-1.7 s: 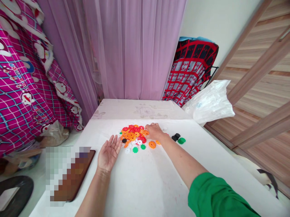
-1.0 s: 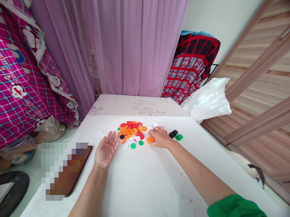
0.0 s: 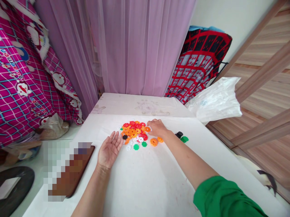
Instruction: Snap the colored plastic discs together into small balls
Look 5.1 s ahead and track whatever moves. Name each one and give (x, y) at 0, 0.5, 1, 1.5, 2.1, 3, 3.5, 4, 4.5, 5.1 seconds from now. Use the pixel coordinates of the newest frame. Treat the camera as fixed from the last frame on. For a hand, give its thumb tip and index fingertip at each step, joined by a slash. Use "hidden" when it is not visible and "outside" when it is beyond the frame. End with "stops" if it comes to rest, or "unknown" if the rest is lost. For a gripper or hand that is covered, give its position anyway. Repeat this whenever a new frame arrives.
orange plastic disc: (147, 129) (147, 128) (156, 140) (154, 142) (154, 142) hidden hidden hidden hidden hidden
orange plastic disc: hidden hidden (144, 128) (144, 128) (144, 128) (155, 139) (154, 141) stops
red plastic disc: hidden hidden hidden hidden hidden hidden (144, 136) (144, 136) (146, 134) (173, 130)
right hand: (150, 132)/(148, 127) (148, 132)/(147, 124) (156, 143)/(152, 136) (155, 144)/(152, 138) (146, 133)/(142, 125) (157, 142)/(156, 138) (156, 144)/(155, 139) (145, 141)/(143, 135) (147, 137)/(146, 135) (175, 129)/(175, 129)

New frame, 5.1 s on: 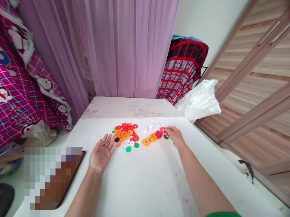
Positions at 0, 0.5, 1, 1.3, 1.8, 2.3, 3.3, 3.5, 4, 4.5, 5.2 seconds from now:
red plastic disc: (163, 130) (161, 132) (159, 133) stops
red plastic disc: (135, 138) (135, 138) (135, 138) (135, 138) (135, 138) (135, 138) (135, 138) (138, 137) (161, 143) stops
right hand: (165, 129)/(165, 129) (163, 130)/(163, 131) (163, 131)/(162, 132) (160, 133)/(161, 128) (159, 134)/(158, 131) (160, 134)/(159, 131) (134, 141)/(136, 136) (139, 140)/(140, 135) (161, 145)/(162, 143) (164, 144)/(162, 143) (158, 146)/(155, 147)

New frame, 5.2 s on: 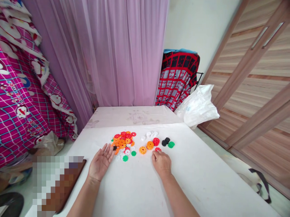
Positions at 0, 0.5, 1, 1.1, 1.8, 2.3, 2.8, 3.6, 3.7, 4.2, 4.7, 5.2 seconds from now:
red plastic disc: hidden (127, 149) (127, 149) (127, 149) (127, 149) (127, 149) (127, 148) (159, 150) stops
right hand: (155, 154)/(153, 155) (153, 152)/(151, 152) (148, 158)/(145, 159) (147, 156)/(145, 158) (143, 155)/(140, 155) (125, 153)/(128, 146) (127, 151)/(127, 140) (158, 151)/(161, 143) (159, 151)/(161, 143) (158, 152)/(160, 143) (158, 150)/(160, 144) (137, 138)/(134, 133)

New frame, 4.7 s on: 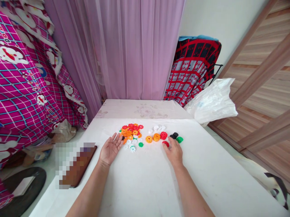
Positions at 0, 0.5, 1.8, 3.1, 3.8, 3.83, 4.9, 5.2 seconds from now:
red plastic disc: (140, 127) (140, 127) (166, 143) (164, 144) stops
orange plastic disc: hidden hidden hidden (136, 132) (156, 131) (157, 131) hidden hidden
right hand: (165, 143)/(167, 138) (144, 130)/(141, 126) (166, 144)/(169, 134) (135, 134)/(136, 131) (156, 133)/(156, 127) (157, 134)/(157, 127) (145, 137)/(143, 135) (139, 138)/(139, 131)

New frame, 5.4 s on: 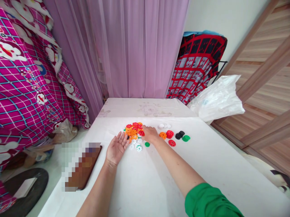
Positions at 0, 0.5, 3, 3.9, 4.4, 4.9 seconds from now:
red plastic disc: (141, 133) (141, 133) (141, 132) (176, 140) (172, 141) (172, 142)
right hand: (143, 137)/(142, 129) (146, 136)/(143, 128) (142, 133)/(145, 131) (174, 141)/(175, 138) (172, 143)/(173, 141) (165, 139)/(163, 138)

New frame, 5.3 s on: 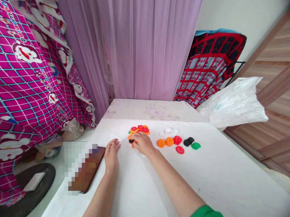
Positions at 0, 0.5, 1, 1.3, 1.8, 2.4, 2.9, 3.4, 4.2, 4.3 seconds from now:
black plastic disc: (131, 140) (131, 140) (173, 131) (191, 139) stops
white plastic disc: (144, 153) (144, 153) (144, 153) (144, 153) (144, 153) (144, 153) (144, 153) (143, 152) (164, 132) (163, 132)
right hand: (134, 143)/(131, 142) (131, 143)/(129, 137) (172, 134)/(172, 126) (192, 141)/(190, 134) (190, 142)/(187, 135) (193, 143)/(182, 136) (166, 143)/(162, 141) (145, 156)/(144, 150) (165, 134)/(163, 127) (164, 134)/(162, 128)

